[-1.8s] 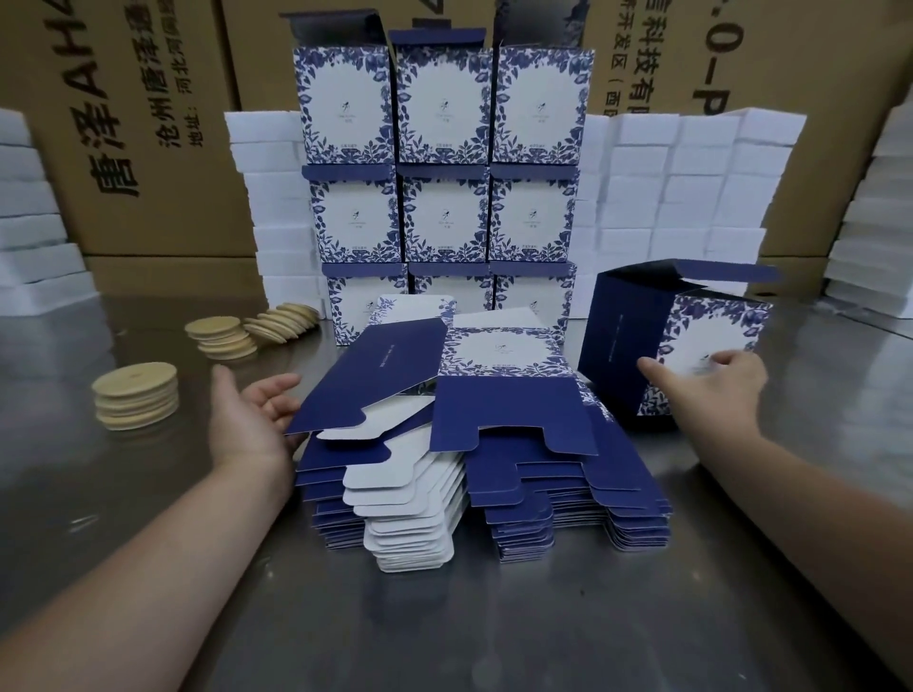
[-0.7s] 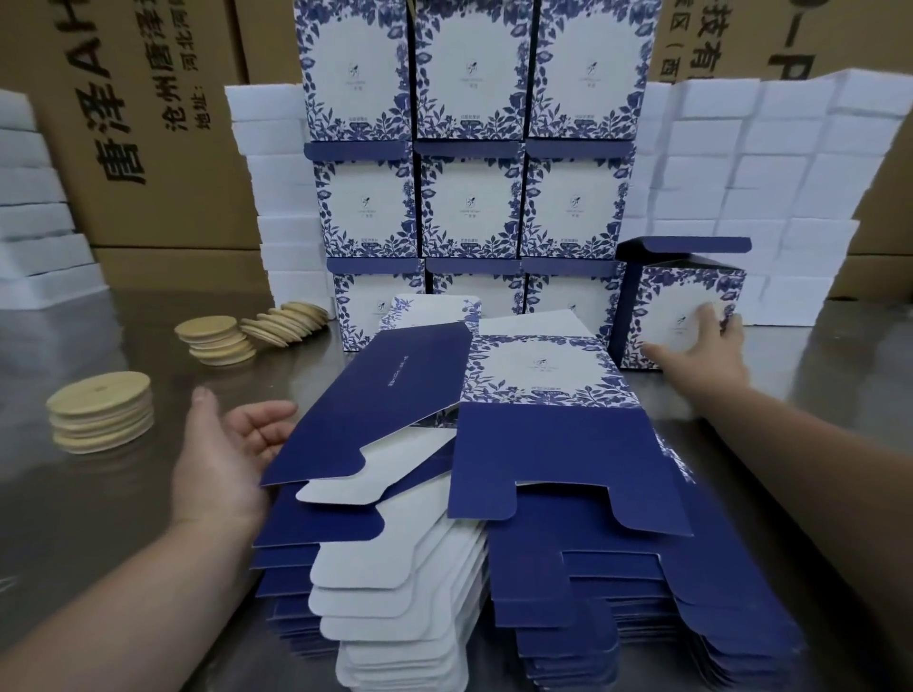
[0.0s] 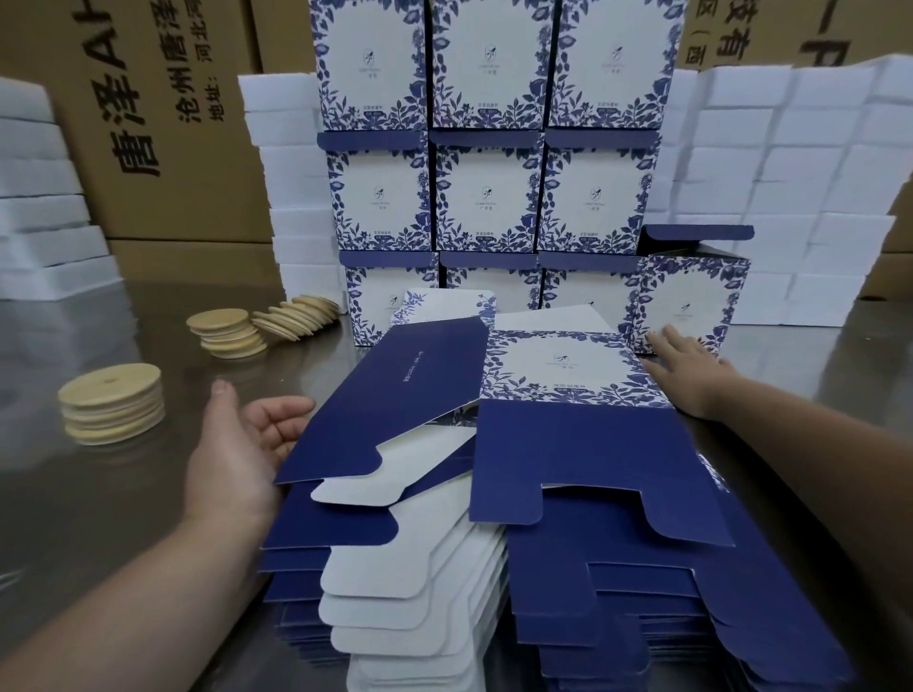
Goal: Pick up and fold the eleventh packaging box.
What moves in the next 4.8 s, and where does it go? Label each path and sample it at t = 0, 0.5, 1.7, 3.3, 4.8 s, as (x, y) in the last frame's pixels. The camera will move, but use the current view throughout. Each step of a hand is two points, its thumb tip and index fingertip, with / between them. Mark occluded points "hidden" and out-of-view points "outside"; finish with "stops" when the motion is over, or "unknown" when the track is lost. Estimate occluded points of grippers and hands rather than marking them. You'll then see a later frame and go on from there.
blue and white floral box: (692, 297) (737, 297) stops
blue and white floral box: (492, 394) (492, 394) (491, 399) (555, 342) (584, 395)
left hand: (230, 370)/(316, 400) (229, 369)/(318, 398) (265, 358)/(349, 386) (367, 379)/(410, 346) (503, 504)/(477, 330)
right hand: (638, 359)/(647, 332) (644, 348)/(664, 327) (700, 423)/(642, 391) (824, 480)/(790, 296) (720, 471)/(684, 337)

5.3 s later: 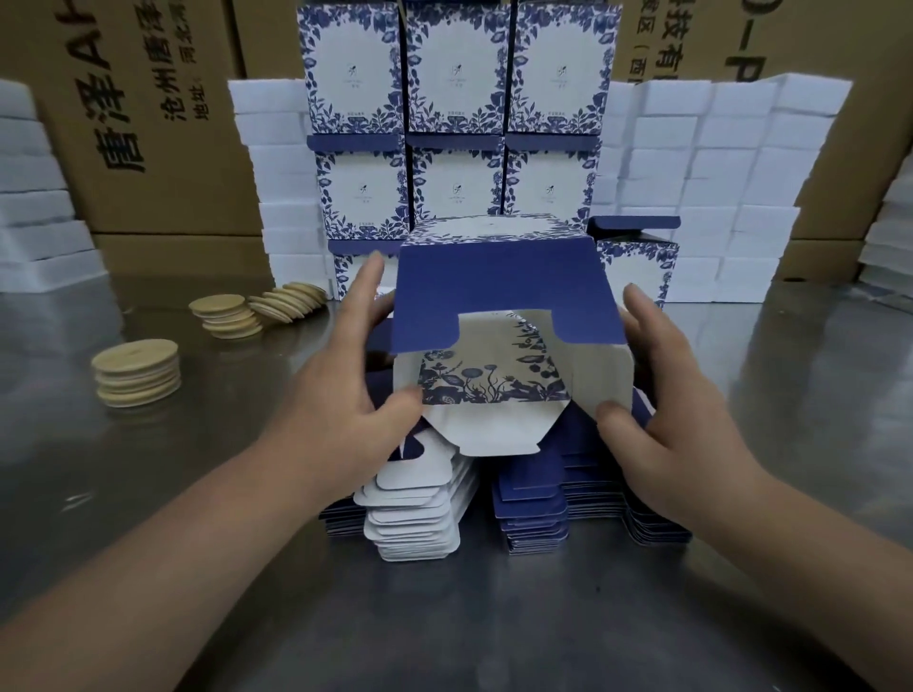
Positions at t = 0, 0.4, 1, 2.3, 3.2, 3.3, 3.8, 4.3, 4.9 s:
blue and white floral box: (506, 328) (507, 327) (510, 312) (537, 307) (497, 312) (494, 312) (474, 307) (484, 324) (493, 336)
left hand: (421, 375)/(390, 252) (405, 360)/(428, 265) (400, 332)/(381, 340) (405, 367)/(458, 302) (402, 356)/(436, 317) (416, 361)/(436, 318) (414, 348)/(422, 307) (465, 418)/(416, 289) (469, 446)/(472, 318)
right hand: (602, 402)/(607, 290) (606, 409)/(576, 293) (592, 377)/(612, 292) (554, 415)/(573, 307) (591, 396)/(565, 336) (587, 397)/(559, 339) (577, 408)/(549, 350) (576, 395)/(565, 290) (560, 406)/(539, 353)

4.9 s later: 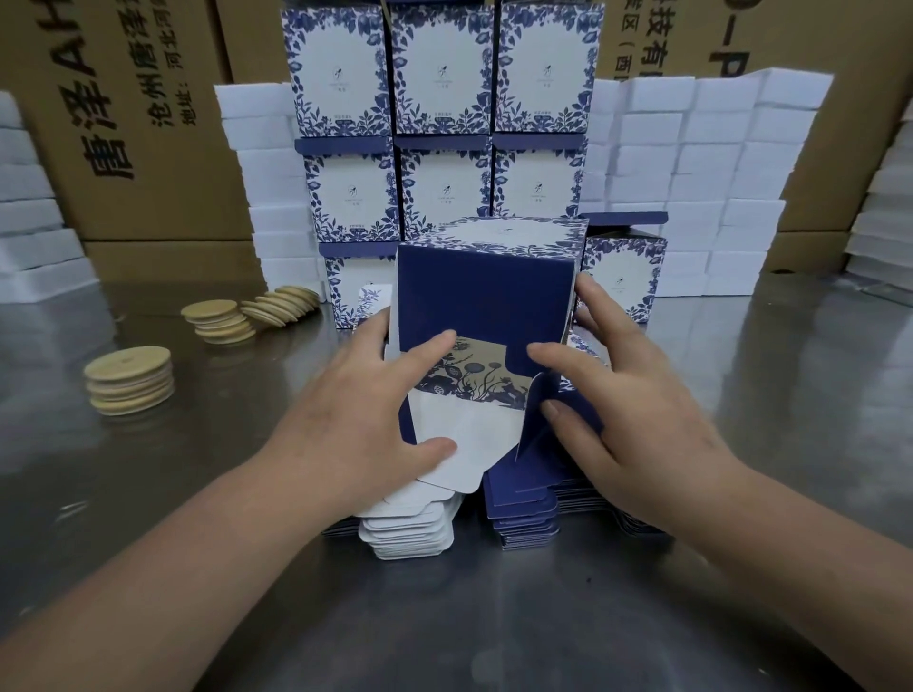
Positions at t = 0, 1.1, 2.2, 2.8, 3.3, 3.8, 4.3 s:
blue and white floral box: (482, 335) (511, 324) (548, 324) (540, 318) (505, 326) (511, 331) (508, 335)
left hand: (461, 445)/(461, 318) (470, 450)/(480, 323) (476, 470)/(489, 384) (468, 448)/(477, 361) (462, 405)/(432, 355) (470, 375)/(453, 319) (475, 377)/(465, 333)
right hand: (549, 402)/(527, 350) (534, 375)/(609, 250) (526, 398)/(620, 290) (555, 378)/(618, 271) (555, 392)/(580, 279) (528, 381)/(548, 311) (514, 378)/(543, 326)

